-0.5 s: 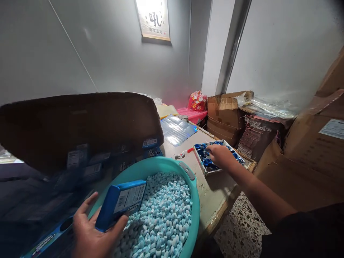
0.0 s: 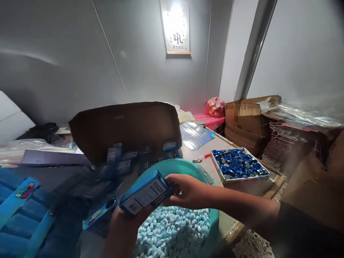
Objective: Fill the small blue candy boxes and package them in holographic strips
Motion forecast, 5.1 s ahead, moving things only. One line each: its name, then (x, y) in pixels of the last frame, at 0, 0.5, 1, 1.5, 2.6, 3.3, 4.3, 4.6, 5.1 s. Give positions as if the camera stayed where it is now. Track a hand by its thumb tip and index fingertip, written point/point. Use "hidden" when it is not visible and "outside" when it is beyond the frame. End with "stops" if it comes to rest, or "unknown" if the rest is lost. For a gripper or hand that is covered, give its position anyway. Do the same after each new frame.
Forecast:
small blue candy box: (145, 194) (159, 208) (147, 204) (146, 192) (147, 193) (157, 195) (155, 197) stops
left hand: (152, 198)/(143, 190) (171, 233)/(160, 183) (157, 198)/(143, 196) (152, 194)/(138, 185) (151, 197)/(145, 188) (157, 203)/(155, 187) (159, 203)/(158, 186) (159, 206)/(159, 186) (159, 202)/(155, 189)
right hand: (163, 210)/(161, 193) (170, 190)/(152, 199) (197, 238)/(165, 197) (182, 215)/(162, 197) (165, 215)/(160, 206) (145, 171)/(153, 168) (149, 170)/(153, 175) (148, 175)/(153, 178) (146, 178)/(151, 178)

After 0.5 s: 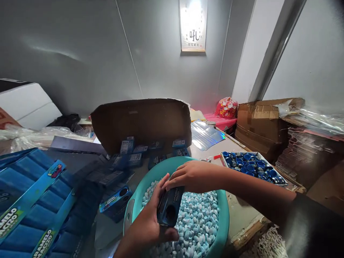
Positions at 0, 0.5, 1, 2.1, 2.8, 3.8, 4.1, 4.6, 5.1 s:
small blue candy box: (170, 203) (157, 197) (156, 186) (157, 187) (167, 190) (164, 192) (166, 193) (165, 192) (164, 191)
left hand: (181, 229)/(171, 179) (167, 193)/(153, 189) (162, 188)/(149, 178) (161, 191)/(155, 182) (166, 198)/(165, 182) (168, 198)/(168, 182) (169, 201)/(169, 182) (168, 197)/(165, 184) (170, 198)/(164, 181)
right hand: (181, 187)/(164, 193) (205, 238)/(174, 193) (189, 213)/(170, 193) (173, 211)/(168, 201) (158, 165)/(165, 163) (162, 165)/(165, 170) (161, 169)/(165, 173) (158, 172)/(163, 173) (158, 170)/(157, 175)

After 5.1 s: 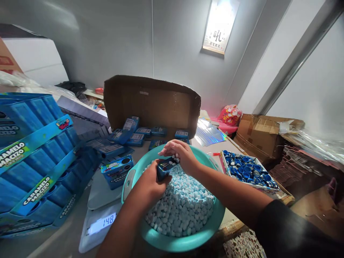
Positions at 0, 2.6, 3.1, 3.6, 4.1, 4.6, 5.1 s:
small blue candy box: (166, 168) (156, 167) (159, 167) (162, 168) (164, 166) (168, 170) (165, 171)
left hand: (171, 176)/(166, 161) (162, 171)/(154, 159) unknown
right hand: (169, 143)/(165, 149) (178, 204)/(171, 182) (171, 187)/(164, 185) (175, 171)/(177, 171) (168, 134)/(169, 140) (171, 135)/(173, 142) (168, 141)/(171, 145)

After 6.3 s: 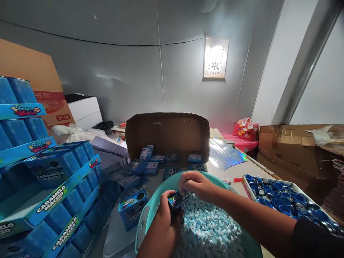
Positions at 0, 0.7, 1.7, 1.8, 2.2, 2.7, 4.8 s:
small blue candy box: (176, 204) (176, 206) (177, 203) (177, 203) (177, 203) (178, 207) (191, 186)
right hand: (185, 187)/(185, 192) (187, 193)/(190, 201) (201, 197)/(188, 197) (195, 194)/(187, 197) (196, 196)/(184, 201) (197, 200)/(183, 203) (200, 208)/(199, 212)

